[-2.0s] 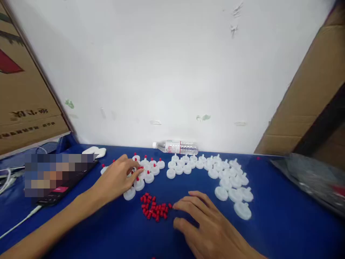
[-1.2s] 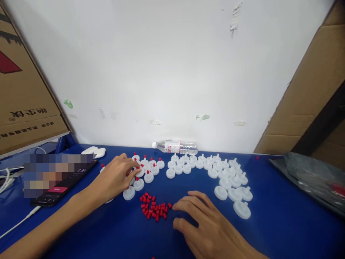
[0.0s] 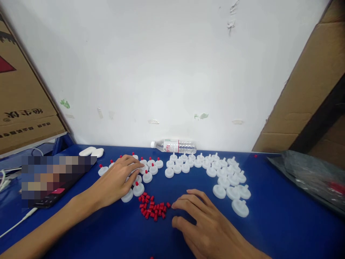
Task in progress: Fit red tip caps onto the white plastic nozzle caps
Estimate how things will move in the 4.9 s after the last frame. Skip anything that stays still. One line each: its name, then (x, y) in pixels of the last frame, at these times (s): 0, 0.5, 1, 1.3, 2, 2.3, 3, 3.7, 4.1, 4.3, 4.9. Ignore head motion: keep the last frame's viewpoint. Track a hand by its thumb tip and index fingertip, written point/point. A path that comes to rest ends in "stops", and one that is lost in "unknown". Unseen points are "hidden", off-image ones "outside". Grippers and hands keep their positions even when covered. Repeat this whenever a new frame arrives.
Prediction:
white plastic nozzle cap: (224, 182) hidden hidden hidden (199, 204) (192, 199) (187, 242) (179, 252) (181, 246) (141, 201) (115, 171)
red tip cap: hidden hidden hidden hidden hidden hidden hidden hidden (172, 239) (133, 193) hidden
left hand: (140, 170)/(146, 168) (141, 176)/(143, 184) (152, 248)/outside (152, 232)/(152, 243) (151, 206)/(168, 199) (155, 206)/(166, 201) (170, 245)/(178, 241) unknown
right hand: (186, 218)/(175, 226) (194, 189)/(194, 173) (221, 184)/(214, 178) (231, 192)/(208, 180) (192, 209)/(199, 197) (189, 203)/(187, 192) (177, 229)/(186, 232) (169, 238)/(186, 248) (178, 237)/(178, 227) (183, 231)/(173, 194) (180, 225)/(169, 216)

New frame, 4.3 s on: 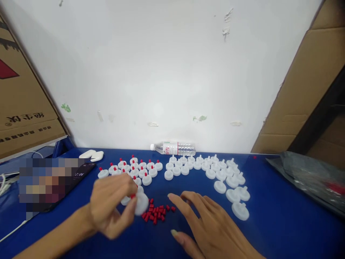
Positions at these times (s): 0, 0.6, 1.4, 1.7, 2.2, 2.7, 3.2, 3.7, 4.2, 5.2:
white plastic nozzle cap: (140, 204) (115, 174) (116, 176) (116, 176) hidden hidden hidden hidden hidden hidden
white plastic nozzle cap: (221, 175) (221, 175) (221, 175) (221, 175) hidden hidden hidden hidden (183, 201) (175, 229)
left hand: (130, 195)/(133, 200) (115, 166)/(105, 174) (120, 173)/(113, 174) (119, 173)/(112, 173) (124, 162)/(122, 166) (144, 190)/(145, 199) (143, 190)/(144, 199) (145, 188)/(147, 192) (149, 197)/(160, 200) (164, 221)/(167, 232)
right hand: (181, 233)/(171, 197) (179, 227)/(168, 218) (188, 214)/(182, 222) (188, 211)/(183, 219) (198, 192)/(195, 179) (206, 192)/(200, 181) (205, 187)/(205, 173) (205, 183)/(211, 169) (194, 207)/(179, 207) (180, 228)/(173, 239)

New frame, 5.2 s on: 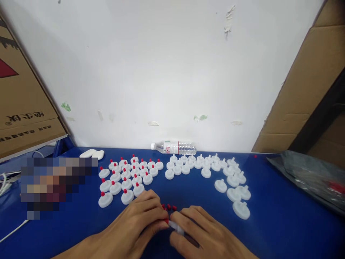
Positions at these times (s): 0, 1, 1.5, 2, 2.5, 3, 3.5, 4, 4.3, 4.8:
white plastic nozzle cap: (177, 227) (134, 157) (114, 166) hidden hidden hidden hidden hidden hidden hidden
white plastic nozzle cap: (220, 186) (220, 186) (220, 186) (220, 186) (220, 186) (218, 185) (197, 192) (192, 194) (191, 195) (190, 197)
white nozzle cap with red tip: (105, 200) (105, 200) (105, 200) (106, 200) (114, 204) hidden hidden hidden hidden (111, 206)
left hand: (166, 220)/(168, 231) (129, 157)/(134, 155) (123, 158)/(120, 166) (121, 179)/(110, 189) (123, 189)/(115, 190) (138, 196)/(140, 200) (139, 203)/(140, 203) (139, 196)/(137, 203) (134, 193)/(136, 195) (135, 180)/(132, 187)
right hand: (181, 227)/(175, 238) (188, 209)/(179, 190) (192, 203)/(180, 190) (191, 207)/(177, 201) (193, 205)/(180, 209) (214, 180)/(211, 175) (196, 195)/(193, 178) (193, 197)/(187, 186) (194, 198)/(186, 186) (193, 200)/(185, 189)

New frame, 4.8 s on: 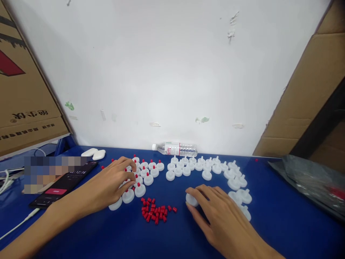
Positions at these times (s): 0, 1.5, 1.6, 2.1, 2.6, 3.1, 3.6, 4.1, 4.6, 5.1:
white plastic nozzle cap: (191, 199) (191, 200) (191, 200) (183, 219) (182, 229) (178, 238) (162, 191) (153, 182) (153, 187) (153, 187)
white plastic nozzle cap: (207, 175) (207, 175) (207, 175) (207, 175) (207, 175) (207, 175) (207, 175) (207, 175) (205, 175) (198, 189)
red tip cap: hidden hidden hidden (167, 215) (168, 221) (167, 228) (155, 187) (153, 184) (152, 181) (152, 181)
left hand: (136, 180)/(133, 188) (137, 182)/(137, 188) (140, 180)/(142, 183) (162, 216)/(170, 213) (168, 223)/(176, 222) (167, 227)/(171, 232) (152, 188)/(157, 186) (147, 179)/(151, 181) (147, 184)/(151, 187) (143, 196)/(145, 202)
right hand: (194, 202)/(186, 191) (194, 202)/(187, 189) (193, 203)/(186, 190) (182, 224)/(175, 205) (177, 237)/(174, 216) (174, 240)/(170, 219) (191, 202)/(181, 189) (196, 193)/(187, 185) (204, 185)/(205, 171) (197, 196)/(188, 183)

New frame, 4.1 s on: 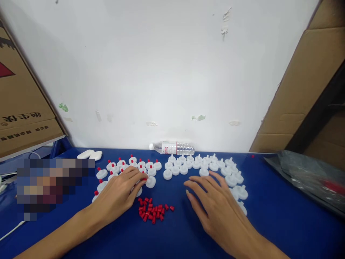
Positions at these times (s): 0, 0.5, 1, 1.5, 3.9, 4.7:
white plastic nozzle cap: (204, 172) (201, 173) (194, 187) (191, 188) (173, 222) (153, 180)
left hand: (144, 179)/(148, 181) (143, 184)/(148, 186) (139, 197)/(142, 202) (143, 190)/(149, 193) (159, 225)/(170, 221) (142, 182)/(156, 181)
right hand: (192, 191)/(184, 184) (201, 183)/(202, 169) (194, 194)/(186, 181) (208, 199)/(183, 191) (177, 229)/(171, 224) (219, 182)/(227, 189)

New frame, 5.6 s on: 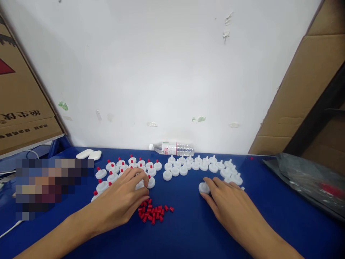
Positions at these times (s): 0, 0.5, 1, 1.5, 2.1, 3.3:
white plastic nozzle cap: (204, 189) (201, 190) (192, 194) (185, 205) stops
left hand: (147, 192)/(148, 200) (145, 193)/(147, 202) (151, 197)/(159, 198) (151, 200)/(165, 198) (151, 198)/(160, 206) (152, 198)/(158, 198)
right hand: (207, 190)/(205, 182) (204, 191)/(202, 191) (196, 198)/(188, 185) (189, 207)/(181, 193) (188, 208)/(181, 194) (188, 206)/(179, 195)

